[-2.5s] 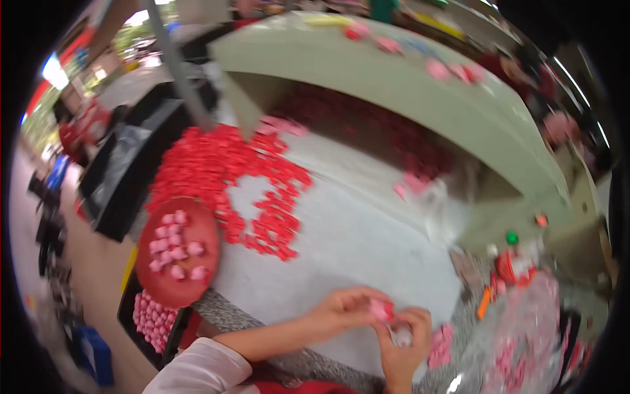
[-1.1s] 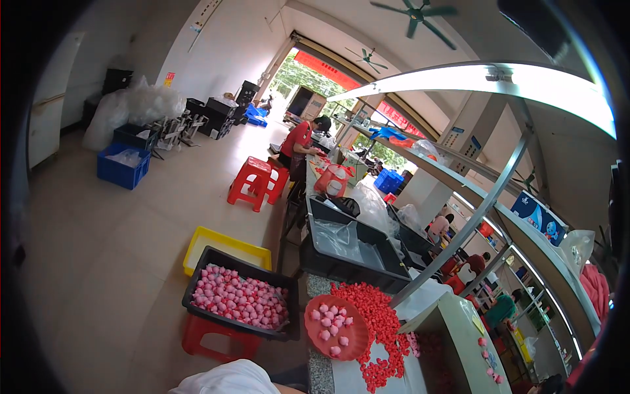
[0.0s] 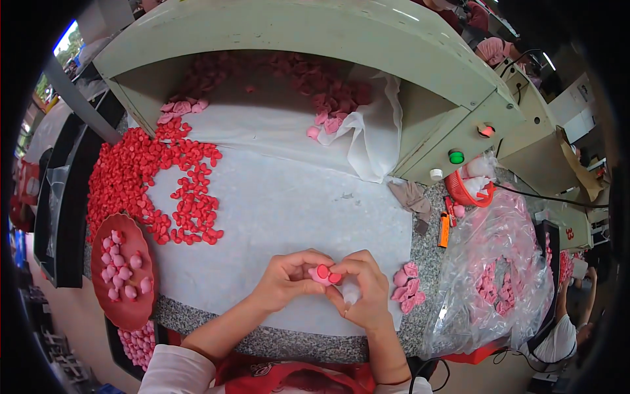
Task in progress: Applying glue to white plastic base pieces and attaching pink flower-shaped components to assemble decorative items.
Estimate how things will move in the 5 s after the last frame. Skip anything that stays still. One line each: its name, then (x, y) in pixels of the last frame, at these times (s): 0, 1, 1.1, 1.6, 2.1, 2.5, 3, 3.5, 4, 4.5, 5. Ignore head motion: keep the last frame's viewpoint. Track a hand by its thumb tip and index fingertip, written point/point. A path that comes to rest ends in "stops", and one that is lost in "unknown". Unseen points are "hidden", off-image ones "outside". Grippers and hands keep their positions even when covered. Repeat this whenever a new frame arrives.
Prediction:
small white glue bottle: (350, 292) (363, 279) (362, 277) (356, 277) (360, 275) (359, 280) (352, 279) stops
left hand: (323, 289)/(329, 266) (315, 287)/(334, 268) (316, 285)/(334, 265) (321, 279)/(337, 266) (319, 267)/(335, 262) (317, 276)/(334, 265) (316, 281)/(329, 265) stops
right hand: (325, 285)/(335, 269) (336, 287)/(328, 258) (334, 287)/(325, 257) (330, 286)/(319, 269) (332, 278)/(321, 262) (332, 284)/(321, 266) (328, 287)/(317, 270) stops

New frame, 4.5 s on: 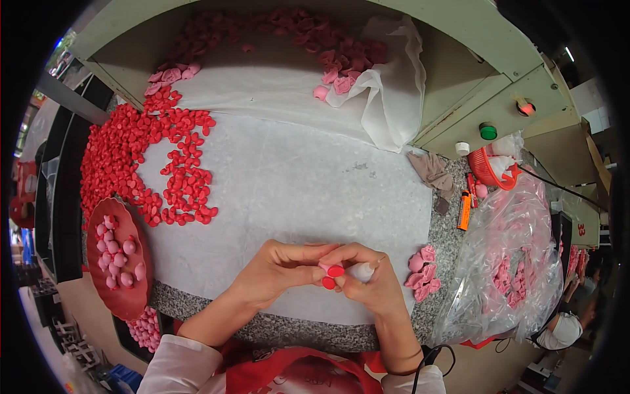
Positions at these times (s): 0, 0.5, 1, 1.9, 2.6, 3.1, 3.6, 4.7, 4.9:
pink toy figure with red feet: (332, 275) (332, 274) (331, 276) (335, 271) (343, 256) (334, 271) (331, 272) (326, 277) (328, 272)
left hand: (321, 274)/(335, 248) (322, 272)/(335, 248) (320, 272)/(336, 247) (323, 267)/(325, 226) (327, 267)/(336, 234) (332, 282)/(339, 241) (330, 279)/(337, 242) (321, 288)/(340, 234) (320, 265)/(340, 237)
right hand: (335, 277)/(328, 263) (337, 277)/(327, 262) (337, 279)/(327, 264) (337, 271)/(329, 256) (351, 261)/(341, 240) (337, 276)/(334, 259) (335, 277)/(330, 262) (343, 270)/(329, 259) (339, 267)/(329, 256)

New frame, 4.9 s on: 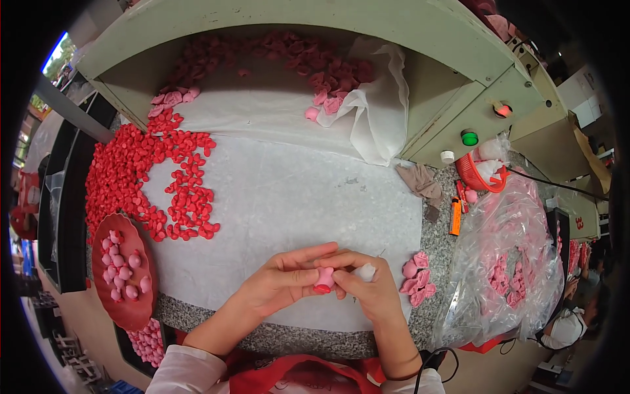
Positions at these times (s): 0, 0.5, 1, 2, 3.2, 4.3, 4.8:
small white glue bottle: (364, 273) (357, 270) (350, 286) (354, 290) (351, 294) stops
pink toy figure with red feet: (324, 280) (321, 281) (321, 263) (327, 272) stops
left hand: (316, 273)/(334, 247) (315, 272)/(332, 249) (314, 271)/(321, 249) unknown
right hand: (335, 275)/(324, 265) (329, 275)/(324, 268) (320, 280)/(332, 256) (318, 282)/(333, 267) (319, 281)/(333, 269) (321, 276)/(332, 267) (322, 274)/(332, 265)

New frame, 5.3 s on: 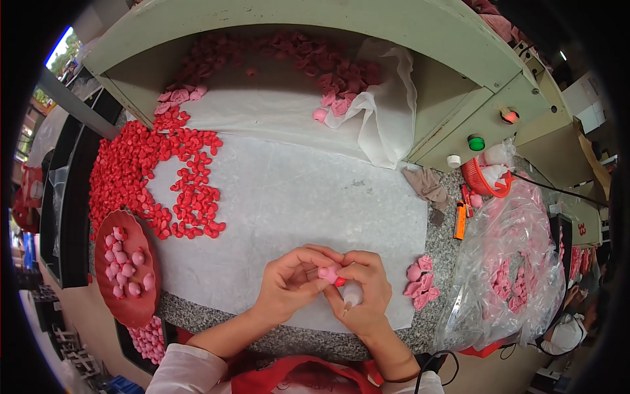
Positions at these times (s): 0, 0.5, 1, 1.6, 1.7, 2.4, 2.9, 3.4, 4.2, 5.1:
small white glue bottle: (352, 294) (352, 296) (377, 271) (365, 273) (365, 272) (361, 270) (362, 271) (363, 272) (358, 286) (352, 300)
pink toy figure with red feet: (331, 275) (331, 278) (325, 268) (328, 275) (328, 275) (327, 274) (328, 273) (328, 272) (320, 255) (322, 265)
left hand: (326, 282)/(329, 265) (324, 282)/(329, 269) (313, 261)/(329, 246) (322, 271)/(335, 260) (322, 271)/(335, 260) (323, 267)/(332, 260) (321, 266)/(333, 256) (324, 271)/(336, 256) (304, 247)/(325, 233) (316, 274)/(324, 250)
right hand: (324, 279)/(341, 269) (326, 280)/(340, 270) (343, 272)/(344, 244) (335, 277)/(327, 257) (335, 276)/(327, 257) (333, 275)/(325, 257) (333, 273)/(326, 257) (333, 272)/(327, 254) (327, 272)/(338, 256) (324, 279)/(334, 269)

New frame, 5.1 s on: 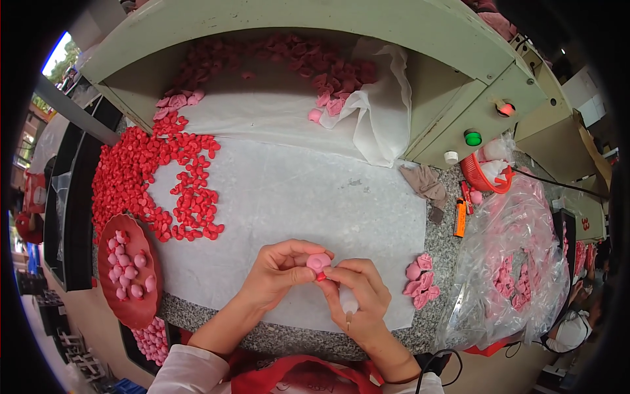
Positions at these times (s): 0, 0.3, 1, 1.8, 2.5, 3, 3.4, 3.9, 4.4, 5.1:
small white glue bottle: (348, 299) (364, 278) (359, 279) (365, 292) (358, 271) (341, 275) (255, 240) (278, 229) (383, 244) (387, 262)
pink toy figure with red feet: (318, 265) (323, 267) (320, 271) (322, 267) (136, 231) (130, 247) stops
pink plastic body shell: hidden hidden hidden hidden hidden hidden hidden hidden (313, 213) (320, 248)
red plastic feet piece: hidden hidden hidden hidden hidden hidden hidden (260, 230) (351, 233) (338, 257)
handful of pink plastic shells: (177, 101) (177, 101) (177, 101) (177, 101) (177, 101) (177, 101) (178, 100) (193, 99) (217, 98) (217, 98)
left hand: (312, 274)/(320, 250) (312, 265)/(328, 242) (315, 275)/(326, 252) (324, 280)/(324, 255) (148, 230)/(133, 214) (262, 75)/(256, 63) (199, 77)/(196, 75) (256, 63)/(254, 56) (294, 206)/(314, 186) (316, 256)/(322, 230)
right hand: (321, 279)/(329, 269) (332, 276)/(333, 253) (330, 278)/(325, 260) (331, 274)/(332, 269) (333, 265)/(334, 246) (319, 269)/(319, 258) (245, 240)/(239, 224) (257, 234)/(256, 222) (359, 237)/(358, 222) (348, 256)/(348, 245)

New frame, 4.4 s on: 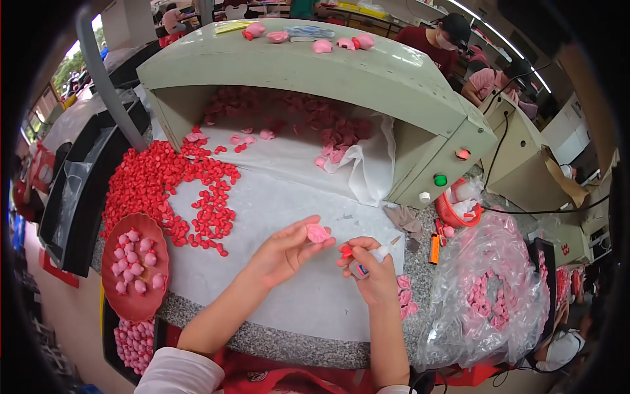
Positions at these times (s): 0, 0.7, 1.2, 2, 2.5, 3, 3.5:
small white glue bottle: (370, 260) (374, 271) (366, 276) (345, 282) (341, 275) (338, 275) (334, 276)
pink plastic body shell: (317, 233) (322, 258) (323, 262) (324, 271) (318, 260) stops
red plastic feet piece: (345, 251) (335, 267) (335, 264) (336, 277) (329, 265) stops
left hand: (305, 225)/(319, 215) (319, 264)/(324, 244) (321, 268)/(324, 252) (325, 277)/(327, 267) (319, 265)/(323, 257) (321, 268)/(321, 260) (317, 262)/(320, 250)
right hand: (351, 254)/(351, 243) (343, 265)/(343, 258) (338, 268)/(341, 258) (322, 278)/(332, 272) (320, 272)/(330, 261) (318, 268)/(330, 265) (323, 265)/(332, 258)

